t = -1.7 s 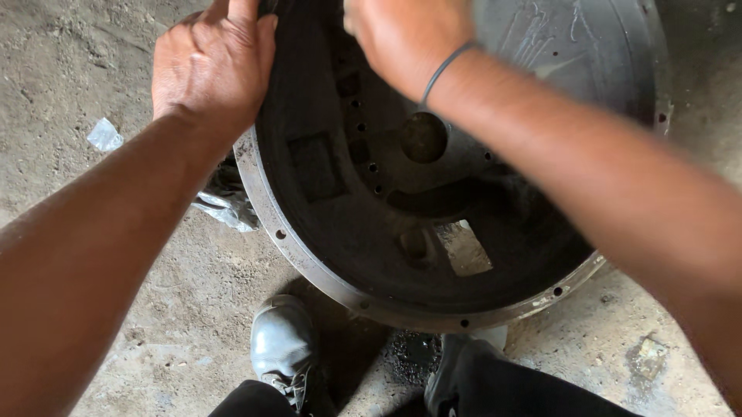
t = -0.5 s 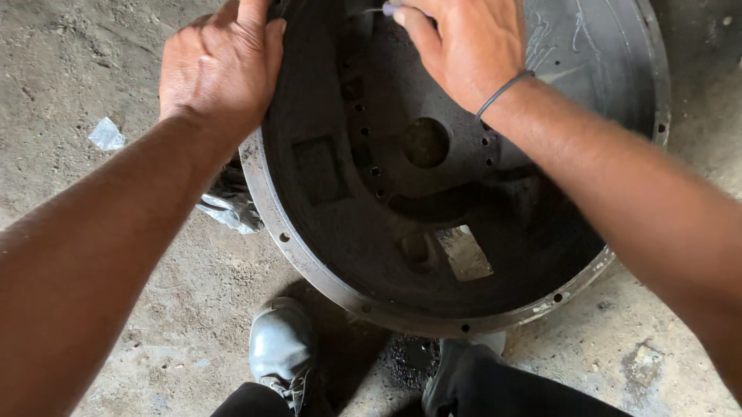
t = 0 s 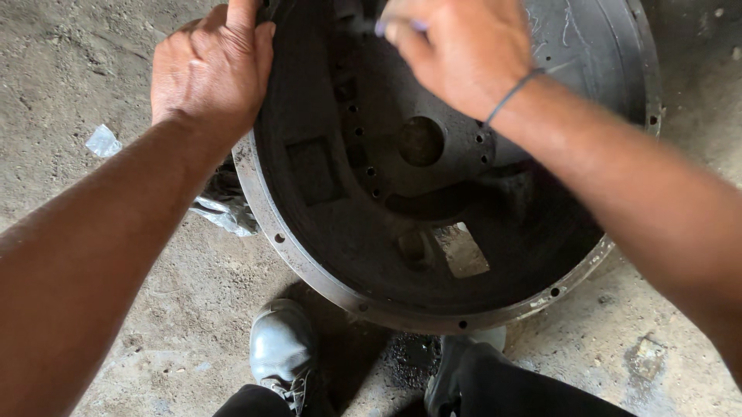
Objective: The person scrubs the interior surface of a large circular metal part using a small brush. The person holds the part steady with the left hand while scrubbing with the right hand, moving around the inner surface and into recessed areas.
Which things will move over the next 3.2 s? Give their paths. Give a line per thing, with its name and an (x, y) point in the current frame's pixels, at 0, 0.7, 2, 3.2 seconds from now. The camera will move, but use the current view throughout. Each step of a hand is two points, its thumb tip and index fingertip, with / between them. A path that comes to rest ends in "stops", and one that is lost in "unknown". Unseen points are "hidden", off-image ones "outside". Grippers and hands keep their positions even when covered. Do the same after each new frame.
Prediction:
small purple-handled brush: (380, 27) (386, 35) (349, 16) (380, 32)
right hand: (389, 30)/(389, 22) (415, 56)/(411, 35) (348, 25)/(368, 24) (391, 34)/(391, 35)

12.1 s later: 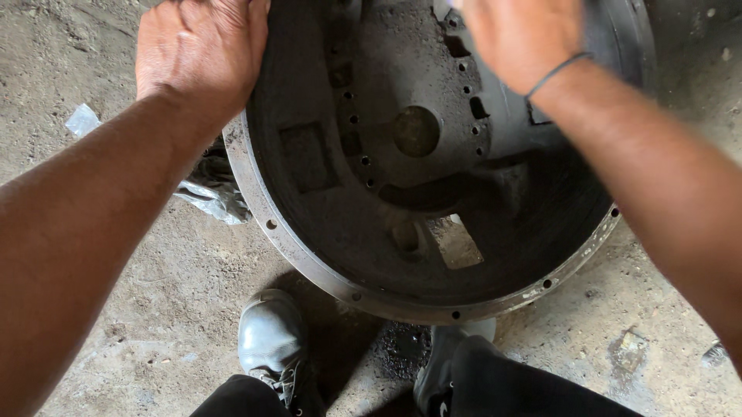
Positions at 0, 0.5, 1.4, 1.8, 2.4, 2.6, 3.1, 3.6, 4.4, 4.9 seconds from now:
small purple-handled brush: (453, 5) (416, 44) (422, 84) (396, 58) (480, 53) (501, 27) (466, 43) (498, 25) (500, 47) (515, 45)
left hand: (256, 2)/outside (254, 7)/outside (256, 13)/outside (257, 14)/outside (258, 10)/outside (259, 8)/outside (256, 6)/outside (252, 3)/outside (252, 3)/outside outside
right hand: (455, 9)/(475, 8) (439, 92)/(426, 38) (426, 133)/(423, 86) (406, 113)/(400, 66) (486, 78)/(497, 73) (504, 30)/(517, 26) (472, 47)/(482, 56) (500, 22)/(520, 20) (521, 44)/(527, 45) (540, 50)/(544, 48)

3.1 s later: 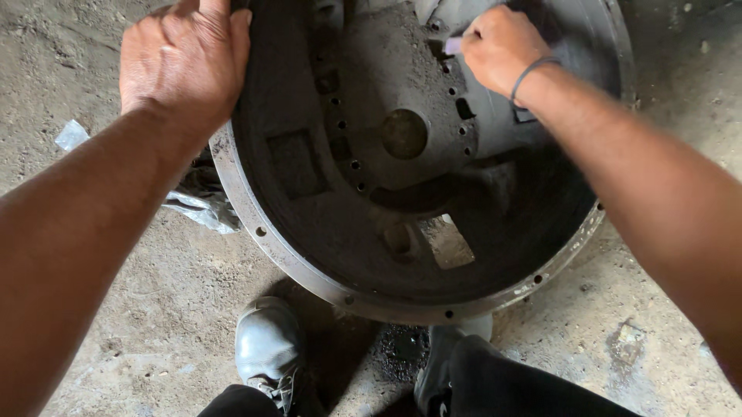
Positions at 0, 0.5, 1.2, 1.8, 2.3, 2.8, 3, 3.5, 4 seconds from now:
small purple-handled brush: (452, 46) (481, 29) (484, 50) (498, 47) (501, 100) (494, 87) (514, 97) (517, 89) (492, 86)
left hand: (243, 19)/outside (239, 16)/outside (240, 15)/(215, 2) (226, 11)/(221, 7) outside (243, 6)/outside (243, 5)/outside (247, 11)/(223, 5) (240, 8)/outside
right hand: (457, 50)/(468, 59) (483, 25)/(503, 23) (504, 46)/(510, 46) (522, 51)/(527, 48) (510, 99)/(521, 103) (512, 89)/(515, 94) (523, 97)/(535, 101) (540, 87)/(536, 92) (509, 82)/(504, 85)

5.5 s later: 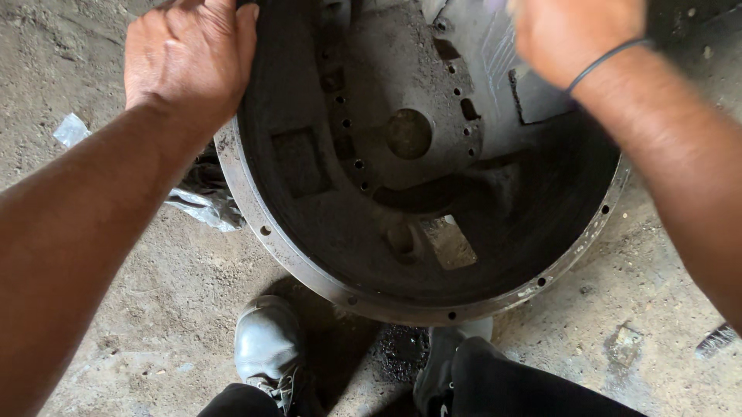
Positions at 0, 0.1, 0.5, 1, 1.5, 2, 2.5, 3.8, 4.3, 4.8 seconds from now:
small purple-handled brush: (494, 5) (492, 7) (484, 16) (493, 16) (489, 34) (494, 37) (483, 99) (356, 141) hidden hidden
left hand: (245, 13)/(230, 2) (242, 12)/(229, 5) (248, 11)/(231, 2) (248, 16)/outside (248, 13)/(228, 6) outside/(220, 15) unknown
right hand: (522, 15)/(531, 28) outside/(540, 17) (511, 16)/(518, 16) (508, 16)/(522, 23) (506, 23)/(501, 24) (502, 27)/(511, 24) (507, 80)/(496, 83) (359, 127)/(374, 130) (366, 141)/(371, 141) (344, 137)/(355, 135)

